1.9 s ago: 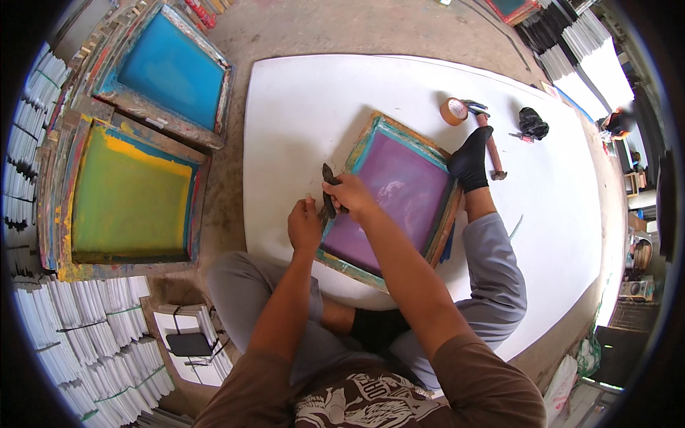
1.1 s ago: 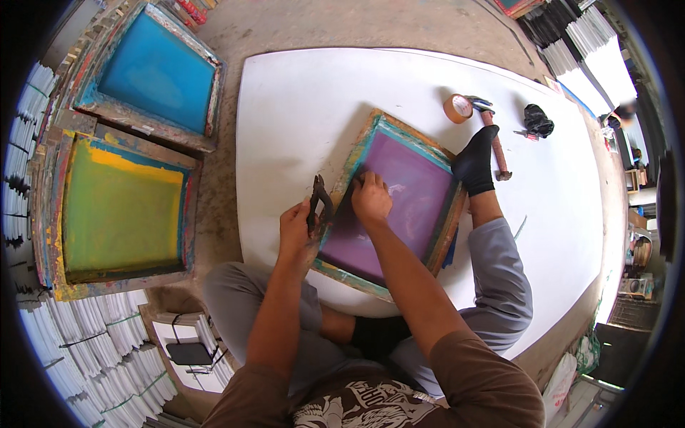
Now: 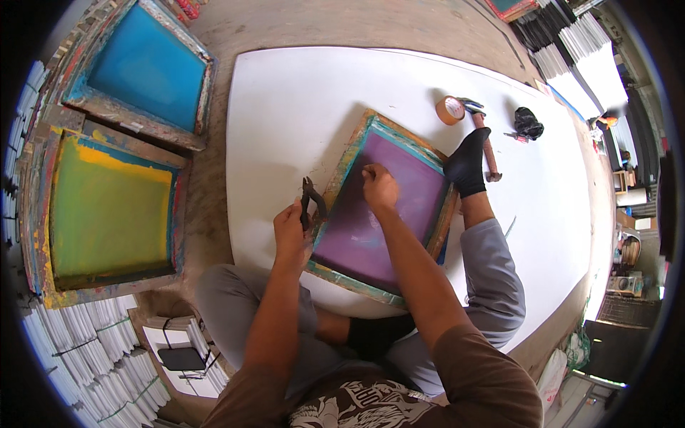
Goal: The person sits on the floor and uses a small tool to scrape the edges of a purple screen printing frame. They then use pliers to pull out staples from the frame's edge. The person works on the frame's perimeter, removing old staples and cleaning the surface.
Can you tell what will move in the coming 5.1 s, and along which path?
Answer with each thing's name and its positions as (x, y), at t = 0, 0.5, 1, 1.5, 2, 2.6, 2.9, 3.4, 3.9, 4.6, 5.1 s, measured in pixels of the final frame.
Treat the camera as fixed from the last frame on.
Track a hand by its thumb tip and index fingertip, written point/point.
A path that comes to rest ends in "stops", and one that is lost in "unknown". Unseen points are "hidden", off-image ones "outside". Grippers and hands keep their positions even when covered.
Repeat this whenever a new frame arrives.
black pliers: (310, 199) (308, 199) (308, 199) (304, 198) (306, 196) (306, 196) (303, 194) (293, 200) (295, 198) (297, 200) (348, 221)
paint-stained wooden strip: (322, 209) (321, 206) (320, 205) (317, 211) (319, 207) (318, 207) (317, 210) (312, 220) (312, 223) (314, 220) (319, 212)
left hand: (295, 200)/(304, 212) (294, 200)/(303, 209) (293, 200)/(302, 210) (290, 199)/(301, 211) (292, 198)/(302, 209) (291, 196)/(302, 208) (289, 197)/(300, 207) (281, 204)/(294, 213) (281, 200)/(292, 210) (286, 203)/(300, 213) (315, 217)/(310, 214)
right hand: (367, 171)/(368, 169) (363, 203)/(365, 197) (345, 205)/(348, 201) (329, 170)/(332, 167) (344, 203)/(346, 197) (347, 196)/(349, 190) (331, 173)/(336, 171) (324, 216)/(324, 211) (326, 255)/(323, 251) (326, 175)/(329, 174) (342, 217)/(336, 221)

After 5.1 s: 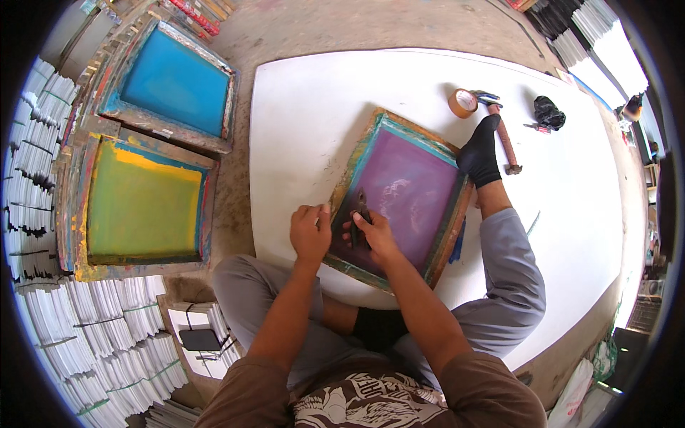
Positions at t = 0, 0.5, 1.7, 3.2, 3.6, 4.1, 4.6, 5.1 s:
black pliers: (361, 215) (350, 221) (355, 206) (363, 205) (370, 191) (365, 178) (385, 194) (373, 210)
left hand: (328, 210)/(324, 208) (310, 217)/(313, 226) (310, 214)/(314, 226) (311, 214)/(315, 227) (311, 214)/(315, 227) (312, 214)/(316, 226) stops
right hand: (355, 211)/(350, 215) (350, 216)/(346, 220) (357, 191)/(356, 199) (358, 207)/(356, 200) (377, 203)/(374, 183) (377, 182)/(369, 164) (385, 199)/(386, 193) (369, 198)/(366, 200)

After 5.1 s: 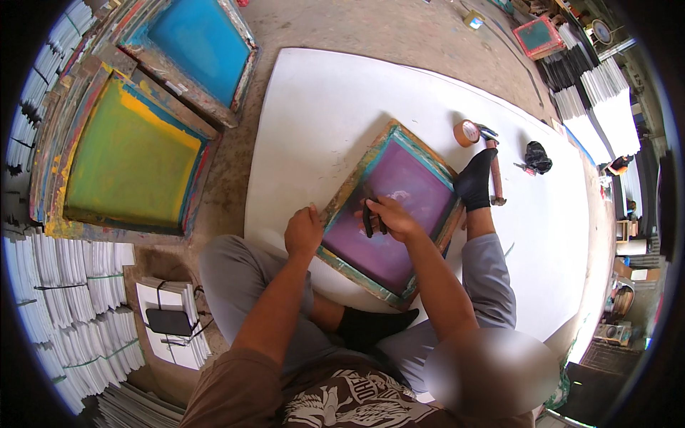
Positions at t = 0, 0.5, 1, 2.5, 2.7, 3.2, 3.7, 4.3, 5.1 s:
black pliers: (369, 214) (357, 220) (365, 231) (355, 195) (354, 195) (350, 187) (346, 185) (343, 221) (336, 200)
paint-stained wooden strip: (333, 208) (321, 221) (321, 221) (338, 198) (338, 199) (340, 197) (330, 208) (330, 210) (321, 208)
left hand: (313, 206)/(313, 218) (361, 214)/(353, 227) (364, 207)/(353, 215) (320, 204)/(313, 211) (319, 204)/(313, 211) (321, 202)/(316, 211) (313, 198)/(316, 205) (319, 199)/(321, 204) (323, 196)/(327, 198)
right hand: (369, 201)/(364, 203) (357, 231)/(364, 214) (362, 224)/(358, 232) (348, 207)/(366, 191) (352, 207)/(368, 191) (348, 199)/(352, 194) (347, 184)/(348, 187) (343, 225)/(350, 222) (356, 207)/(356, 206)

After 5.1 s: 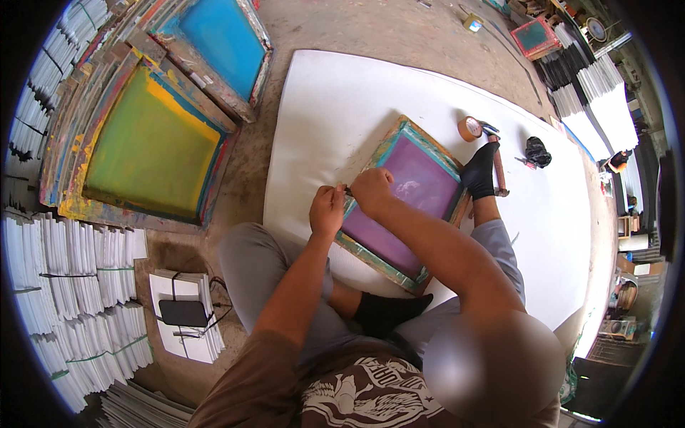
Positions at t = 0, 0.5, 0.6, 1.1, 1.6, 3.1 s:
black pliers: (352, 190) (353, 192) (352, 191) (354, 191) (363, 201) (364, 196)
right hand: (371, 197)/(371, 196) (368, 196)/(368, 193) (365, 193)/(366, 190) (368, 199)/(366, 194) (371, 216)/(369, 206) (372, 203)/(375, 201)

